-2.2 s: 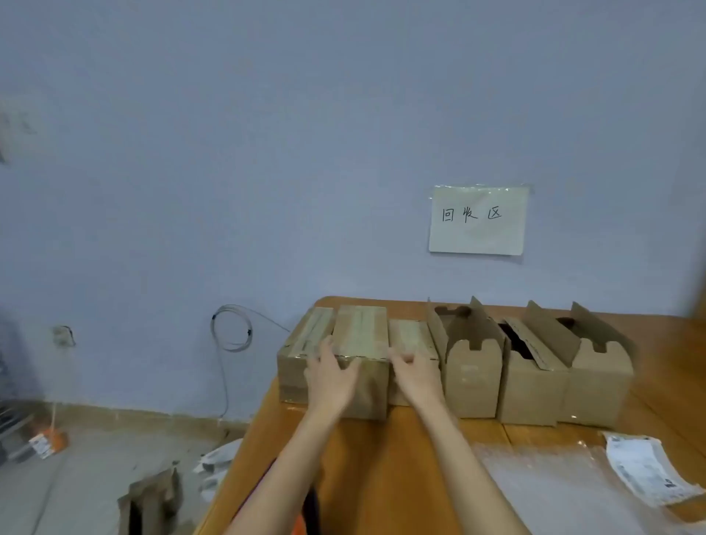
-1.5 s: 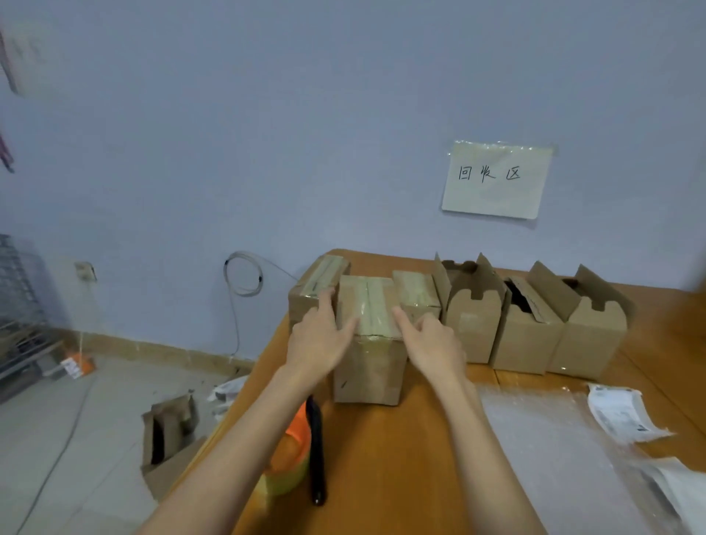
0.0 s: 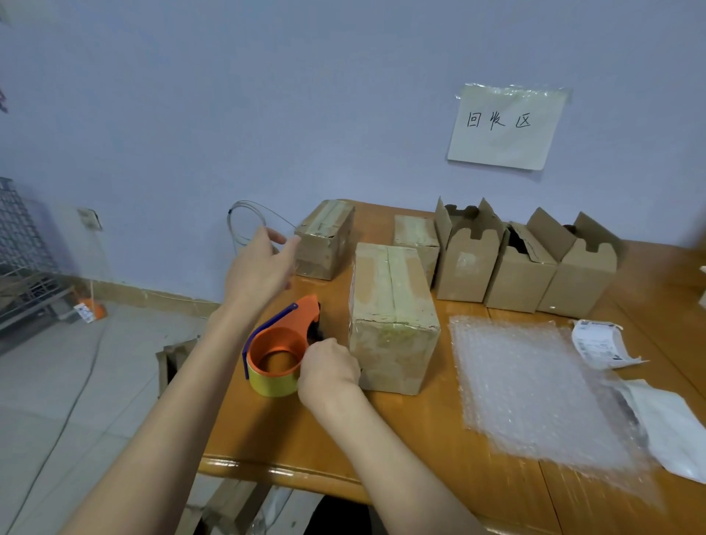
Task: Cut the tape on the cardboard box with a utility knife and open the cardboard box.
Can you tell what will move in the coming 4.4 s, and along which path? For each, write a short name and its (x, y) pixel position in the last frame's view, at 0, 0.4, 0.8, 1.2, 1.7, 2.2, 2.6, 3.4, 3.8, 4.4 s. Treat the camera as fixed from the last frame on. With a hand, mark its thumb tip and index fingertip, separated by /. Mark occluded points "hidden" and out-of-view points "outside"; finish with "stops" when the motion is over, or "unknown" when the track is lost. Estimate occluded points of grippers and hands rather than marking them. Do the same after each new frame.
black utility knife: hidden (308, 311) (390, 239) (412, 246) (408, 250) (405, 245) (398, 250) (396, 256) (394, 270) (403, 290)
left hand: (294, 231)/(285, 237) (260, 226)/(257, 233) (351, 255)/(344, 252) (376, 260)/(368, 242) (371, 268)/(365, 245) (372, 269)/(364, 246) (371, 270)/(362, 248) (364, 266)/(355, 243) stops
right hand: (322, 362)/(321, 350) (299, 324)/(316, 336) (382, 242)/(389, 241) (419, 242)/(418, 241) (417, 237)/(412, 243) (417, 244)/(408, 242) (417, 249)/(402, 242) (408, 257)/(397, 251) (412, 264)/(396, 256) (416, 284)/(404, 274)

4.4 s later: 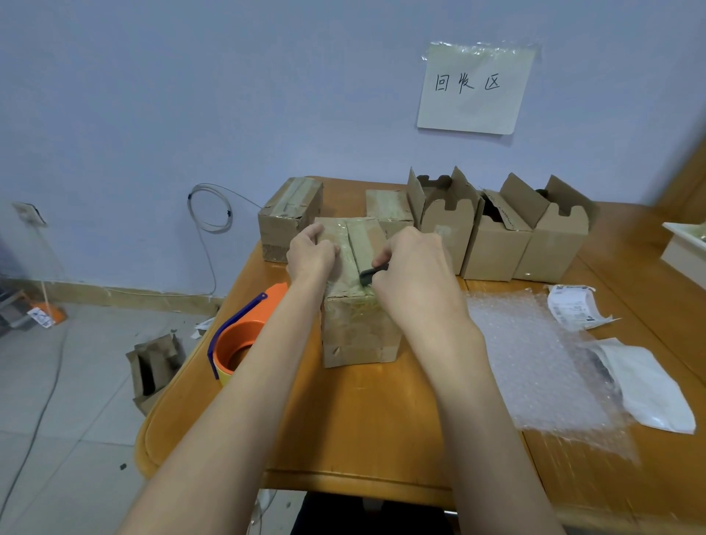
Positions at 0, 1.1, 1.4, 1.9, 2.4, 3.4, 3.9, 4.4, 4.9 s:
taped cardboard box with shipping label: (359, 293) (360, 292) (363, 288) (361, 292) (370, 290) (365, 280) (359, 267) stops
black utility knife: (377, 270) (429, 264) (427, 268) (446, 261) (442, 266) (437, 255) (430, 236) (460, 253) (459, 253)
left hand: (332, 249)/(320, 223) (335, 239)/(333, 222) (352, 232)/(341, 212) (303, 260)/(291, 235) (338, 236)/(320, 230) (288, 226)/(273, 226) (308, 235)/(273, 230) (401, 224)/(400, 236) (398, 220)/(395, 238)
right hand: (391, 264)/(377, 253) (426, 255)/(415, 246) (425, 260)/(416, 254) (446, 256)/(438, 236) (403, 268)/(435, 243) (405, 272)/(437, 229) (400, 252)/(423, 220) (456, 247)/(456, 237) (454, 247)/(456, 237)

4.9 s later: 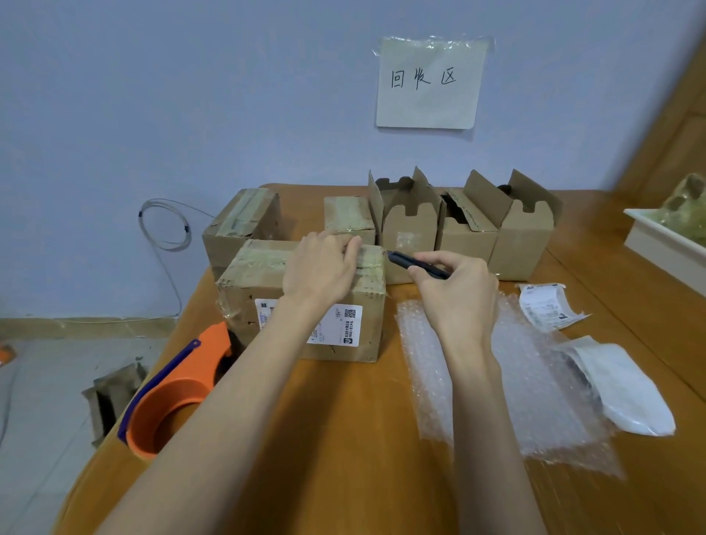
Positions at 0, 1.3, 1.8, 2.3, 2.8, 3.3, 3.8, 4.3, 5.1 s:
black utility knife: (420, 266) (422, 271) (423, 271) (422, 271) (421, 271) (421, 280) (425, 290) (428, 298) (358, 272)
left hand: (353, 233)/(354, 251) (351, 229)/(353, 251) (350, 229)/(350, 255) (350, 229)/(351, 251) (350, 228)/(350, 247) (350, 228)/(350, 246) (350, 227)/(350, 247) (351, 227)/(351, 248) (285, 256)/(261, 219)
right hand: (414, 260)/(416, 248) (416, 265)/(418, 253) (417, 265)/(419, 253) (417, 266)/(420, 254) (415, 267)/(416, 254) (415, 278)/(414, 264) (418, 289)/(416, 274) (421, 296)/(420, 283) (365, 280)/(345, 296)

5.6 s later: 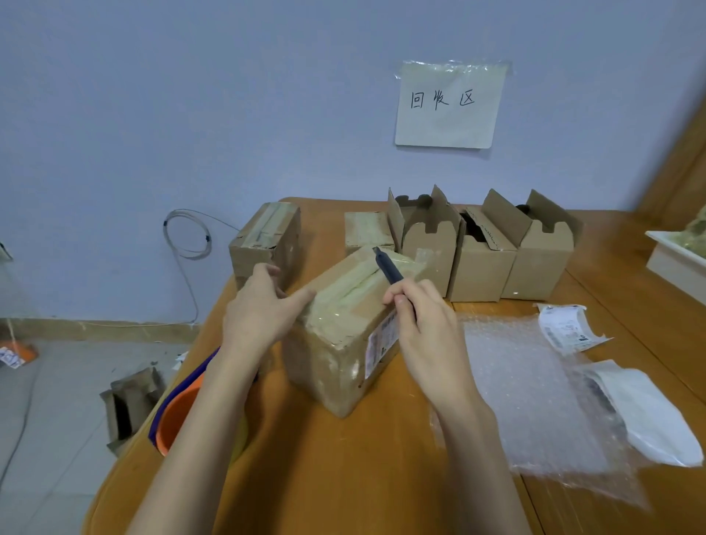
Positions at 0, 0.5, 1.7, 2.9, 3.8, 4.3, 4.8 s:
taped cardboard box with shipping label: (351, 329) (356, 333) (323, 320) stops
black utility knife: (394, 277) (403, 269) (411, 267) (432, 287) stops
left hand: (315, 283)/(279, 267) (335, 297)/(296, 263) (341, 272)/(328, 257) (367, 269)/(372, 260) stops
right hand: (404, 293)/(384, 302) (409, 276)/(388, 281) (400, 274)/(394, 261) (431, 277)/(434, 275) stops

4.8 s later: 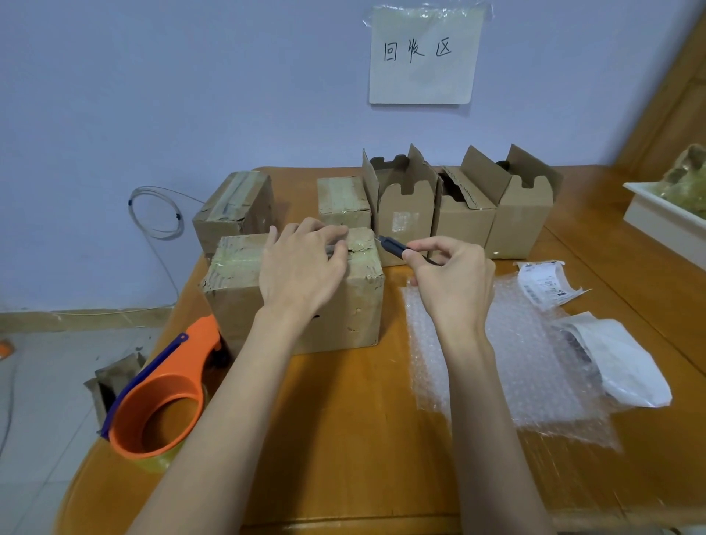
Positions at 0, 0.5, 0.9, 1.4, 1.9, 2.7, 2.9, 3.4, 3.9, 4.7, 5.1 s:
taped cardboard box with shipping label: (296, 291) (295, 292) (294, 291) (297, 291) (297, 290) (298, 289) (296, 290) (297, 290) (297, 290) (317, 296) (325, 302)
black utility knife: (408, 253) (411, 257) (406, 255) (401, 257) (406, 264) (403, 275) (408, 287) (429, 257) (381, 316) (363, 357) (363, 357)
left hand: (340, 236)/(346, 226) (340, 235)/(346, 226) (339, 235)/(345, 225) (340, 234)/(346, 225) (341, 233)/(348, 224) (341, 231)/(346, 223) (340, 231)/(347, 223) (328, 228)/(327, 247) (346, 250)/(335, 251) (312, 238)/(334, 225) (273, 228)/(261, 211)
right hand: (407, 242)/(408, 241) (409, 248)/(409, 247) (409, 245)/(408, 244) (406, 249)/(407, 246) (414, 257)/(414, 253) (415, 268)/(416, 265) (415, 276)/(416, 272) (428, 254)/(430, 253) (395, 318)/(410, 304) (365, 232)/(368, 259) (329, 264)/(364, 275)

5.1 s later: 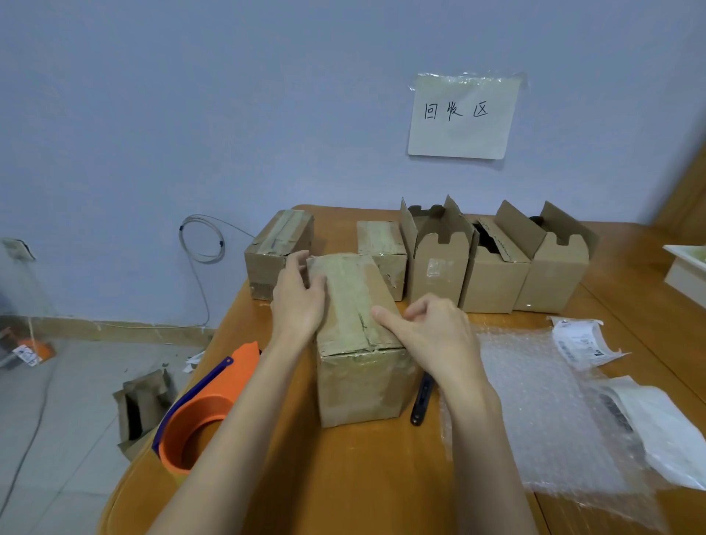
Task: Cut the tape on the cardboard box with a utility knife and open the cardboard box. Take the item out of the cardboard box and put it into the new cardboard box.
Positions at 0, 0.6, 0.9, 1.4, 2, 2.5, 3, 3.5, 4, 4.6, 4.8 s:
taped cardboard box with shipping label: (362, 340) (358, 340) (358, 340) (357, 342) (356, 342) (359, 340) (354, 340) (350, 341) (349, 339) stops
white and purple packet: hidden hidden hidden hidden hidden hidden (351, 311) (351, 311) (346, 310) (338, 291) (344, 279)
left hand: (320, 267)/(309, 250) (358, 280)/(320, 253) (358, 276)/(321, 256) (352, 279)/(321, 263) (335, 271)/(314, 266) (356, 268)/(319, 262) (306, 260)/(293, 266) (292, 292)/(296, 278) (315, 295)/(310, 278) (306, 295)/(303, 263) (316, 289)/(304, 259)
right hand: (371, 306)/(401, 318) (353, 309)/(384, 286) (361, 294)/(381, 295) (351, 325)/(365, 294) (369, 304)/(373, 280) (382, 292)/(377, 300) (410, 284)/(402, 277) (420, 309)/(414, 270) (349, 302)/(368, 299) (353, 295)/(338, 270) (359, 286)/(347, 270)

